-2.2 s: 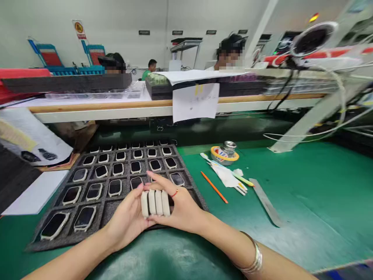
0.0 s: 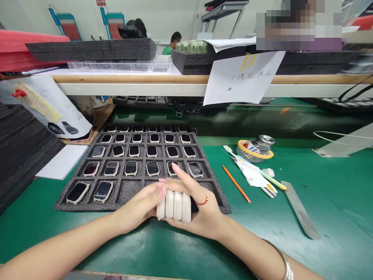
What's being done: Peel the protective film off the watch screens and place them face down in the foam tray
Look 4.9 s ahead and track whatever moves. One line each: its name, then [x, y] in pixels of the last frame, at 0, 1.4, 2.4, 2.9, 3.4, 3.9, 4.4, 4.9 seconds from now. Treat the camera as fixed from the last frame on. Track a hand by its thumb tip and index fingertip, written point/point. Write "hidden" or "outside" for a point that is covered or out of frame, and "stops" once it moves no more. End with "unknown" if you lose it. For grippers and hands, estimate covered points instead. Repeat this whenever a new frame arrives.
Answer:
cream smartwatch body: [186, 208] [189, 202] [184, 206] [181, 213] [180, 216] [180, 207] [181, 212] [184, 212]
cream smartwatch body: [178, 206] [180, 200] [176, 204] [173, 208] [170, 209] [171, 206] [172, 214] [176, 213]
cream smartwatch body: [170, 205] [171, 198] [168, 198] [164, 205] [162, 206] [162, 206] [163, 216] [168, 215]
cream smartwatch body: [161, 205] [163, 198] [160, 197] [156, 204] [153, 204] [153, 206] [154, 219] [158, 222]
left hand: [171, 191]/[180, 194] [188, 224]/[184, 204] [178, 207]/[177, 197] [184, 226]/[179, 197] [183, 217]/[185, 199] [185, 225]/[179, 194] [178, 224]/[182, 200] [186, 230]/[192, 207]
right hand: [163, 215]/[175, 165] [161, 212]/[167, 175] [161, 209]/[168, 169] [160, 220]/[168, 174] [161, 217]/[170, 174] [155, 253]/[169, 177] [183, 183]/[162, 168] [159, 235]/[160, 171]

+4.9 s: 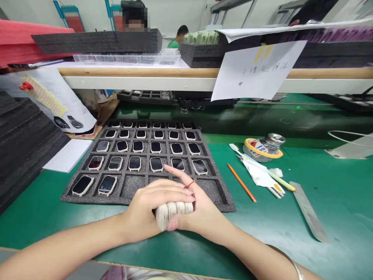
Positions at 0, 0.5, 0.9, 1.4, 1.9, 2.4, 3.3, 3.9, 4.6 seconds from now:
cream smartwatch body: [189, 208] [179, 208] [173, 191] [170, 197] [168, 197] [169, 197] [170, 191] [171, 194] [182, 189]
cream smartwatch body: [181, 208] [170, 199] [162, 194] [158, 196] [156, 196] [156, 196] [160, 194] [155, 194] [166, 193]
cream smartwatch body: [172, 210] [162, 196] [155, 194] [152, 196] [150, 196] [151, 197] [153, 195] [149, 192] [153, 194]
cream smartwatch body: [162, 216] [156, 195] [148, 195] [145, 195] [145, 195] [145, 197] [147, 194] [145, 191] [146, 198]
left hand: [190, 226]/[196, 203] [187, 204]/[186, 193] [168, 185]/[175, 180] [159, 186]/[177, 184] [160, 181]/[178, 185] [160, 183]/[176, 186] [165, 181]/[173, 180] [165, 183]/[171, 180] [163, 179]/[171, 186]
right hand: [163, 229]/[164, 167] [161, 215]/[165, 169] [172, 203]/[178, 200] [165, 215]/[167, 175] [164, 216]/[166, 175] [192, 180]/[192, 180] [168, 212]/[165, 190] [169, 206]/[169, 172] [172, 208]/[177, 180]

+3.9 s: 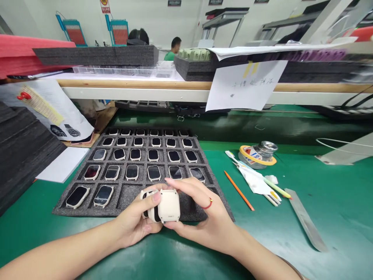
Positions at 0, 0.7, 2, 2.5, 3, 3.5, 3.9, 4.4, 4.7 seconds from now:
cream smartwatch body: [169, 206] [176, 200] stops
cream smartwatch body: [153, 205] [165, 203] [165, 207] [167, 208] [167, 207] [178, 211] [171, 197] [173, 201] [189, 197]
cream smartwatch body: [147, 204] [151, 206] [151, 208] [152, 209] [153, 209] [157, 198] [156, 199] [156, 199] [151, 200]
cream smartwatch body: [143, 203] [144, 210] [144, 211] [145, 212] [145, 212] [147, 199] [148, 202] [148, 200] [142, 201]
left hand: [163, 194]/[169, 190] [161, 190]/[170, 196] [159, 184]/[173, 195] [160, 185]/[175, 197] [158, 186]/[174, 196] [166, 191]/[165, 201] [167, 189]/[170, 194] [168, 193]/[169, 193] [163, 190]/[162, 192]
right hand: [168, 218]/[166, 183] [171, 221]/[175, 191] [164, 223]/[165, 183] [188, 210]/[178, 206] [177, 223]/[162, 219] [162, 214]/[168, 203] [167, 206]/[167, 179] [168, 210]/[168, 178] [181, 208]/[182, 179]

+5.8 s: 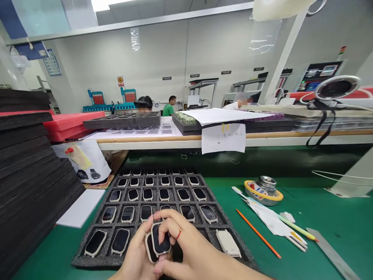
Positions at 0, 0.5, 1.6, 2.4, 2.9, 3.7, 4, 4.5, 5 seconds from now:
cream smartwatch body: [161, 237] [162, 236] [164, 238] [166, 241] [167, 241] [167, 241] [174, 230] hidden hidden
cream smartwatch body: [150, 247] [152, 246] [150, 246] [151, 246] [152, 248] [152, 248] [148, 225] [161, 233] [165, 236]
left hand: [157, 216]/[161, 234] [156, 215]/[165, 227] [155, 214]/[172, 227] [155, 213]/[173, 227] [155, 214]/[174, 228] [158, 213]/[172, 231] [162, 214]/[159, 220] [157, 208]/[169, 233] [161, 212]/[173, 232]
right hand: [158, 271]/[161, 243] [165, 262]/[168, 247] [170, 239]/[173, 222] [184, 228]/[175, 203] [190, 258]/[161, 258] [165, 252]/[160, 219] [173, 239]/[168, 220] [167, 249]/[166, 229] [166, 248]/[167, 240]

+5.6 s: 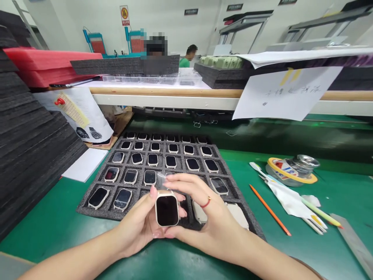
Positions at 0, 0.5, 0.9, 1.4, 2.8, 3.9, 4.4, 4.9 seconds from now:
cream smartwatch body: [167, 210] [167, 208] [167, 210] [167, 213] [149, 201] stops
cream smartwatch body: [99, 198] [99, 198] [99, 198] [99, 198] [98, 200] [114, 203] [152, 189] [155, 196]
cream smartwatch body: [123, 199] [123, 199] [123, 199] [123, 199] [123, 199] [118, 213] [163, 210] [165, 197]
cream smartwatch body: [219, 186] [219, 186] [219, 186] [219, 186] [221, 189] [197, 181] [199, 182] [202, 186]
left hand: [158, 185]/[179, 199] [159, 183]/[181, 196] [159, 183]/[179, 203] [163, 189]/[175, 206] [106, 187]/[105, 190] [124, 204]/[121, 199] [180, 190]/[163, 187] [173, 185]/[171, 188]
right hand: [167, 229]/[170, 187] [179, 213]/[180, 174] [189, 219]/[172, 214] [163, 234]/[159, 199] [210, 190]/[201, 179] [200, 187]/[186, 175] [198, 188]/[187, 172] [195, 193]/[185, 172]

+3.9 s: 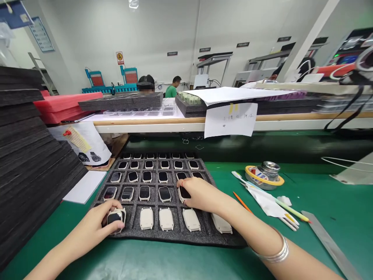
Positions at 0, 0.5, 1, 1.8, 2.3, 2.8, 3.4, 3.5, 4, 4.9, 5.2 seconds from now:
cream smartwatch body: [115, 219] [145, 196] [149, 207] [160, 214] [160, 214] [161, 215] [159, 216] [157, 215] [154, 221] [158, 215] [159, 215]
cream smartwatch body: [118, 227] [153, 212] [158, 207] [168, 214] [168, 216] [169, 217] [167, 218] [166, 218] [163, 222] [168, 217] [168, 218]
cream smartwatch body: [184, 198] [183, 196] [175, 193] [172, 212] [173, 213] [174, 214] [171, 215] [169, 215] [167, 216] [172, 214] [172, 214]
cream smartwatch body: [185, 191] [187, 192] [183, 193] [176, 210] [177, 209] [177, 211] [175, 213] [173, 214] [173, 214] [175, 212] [176, 212]
left hand: [124, 217]/[121, 214] [163, 194]/[154, 196] [163, 195]/[164, 199] [162, 198]/[173, 199] [187, 239]/[174, 206] [188, 243]/[177, 214] [185, 241]/[182, 210] [184, 237]/[182, 210] [186, 235]/[178, 207] stops
right hand: [189, 198]/[178, 188] [188, 199]/[179, 186] [183, 202]/[174, 184] [163, 228]/[159, 186] [160, 238]/[163, 183] [163, 242]/[163, 183] [162, 235]/[164, 182] [161, 234]/[163, 183] [176, 202]/[167, 179] [162, 237]/[161, 193] [162, 237]/[161, 192]

